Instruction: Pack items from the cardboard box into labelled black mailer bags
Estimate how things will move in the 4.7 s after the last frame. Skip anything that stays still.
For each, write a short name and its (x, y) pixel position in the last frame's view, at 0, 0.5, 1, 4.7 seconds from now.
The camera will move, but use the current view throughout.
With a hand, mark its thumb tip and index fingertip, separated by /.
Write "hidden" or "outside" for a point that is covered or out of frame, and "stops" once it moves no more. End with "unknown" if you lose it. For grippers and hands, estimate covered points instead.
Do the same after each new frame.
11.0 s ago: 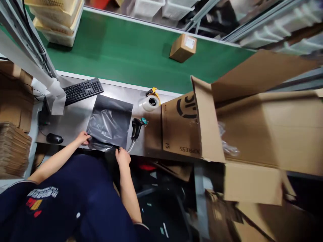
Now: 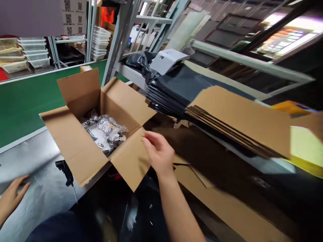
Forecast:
white item in clear plastic bag: (100, 136) (96, 137) (78, 95) hidden
right hand: (142, 140)/(144, 136) (91, 128)/(93, 126) (89, 104)/(86, 102) unknown

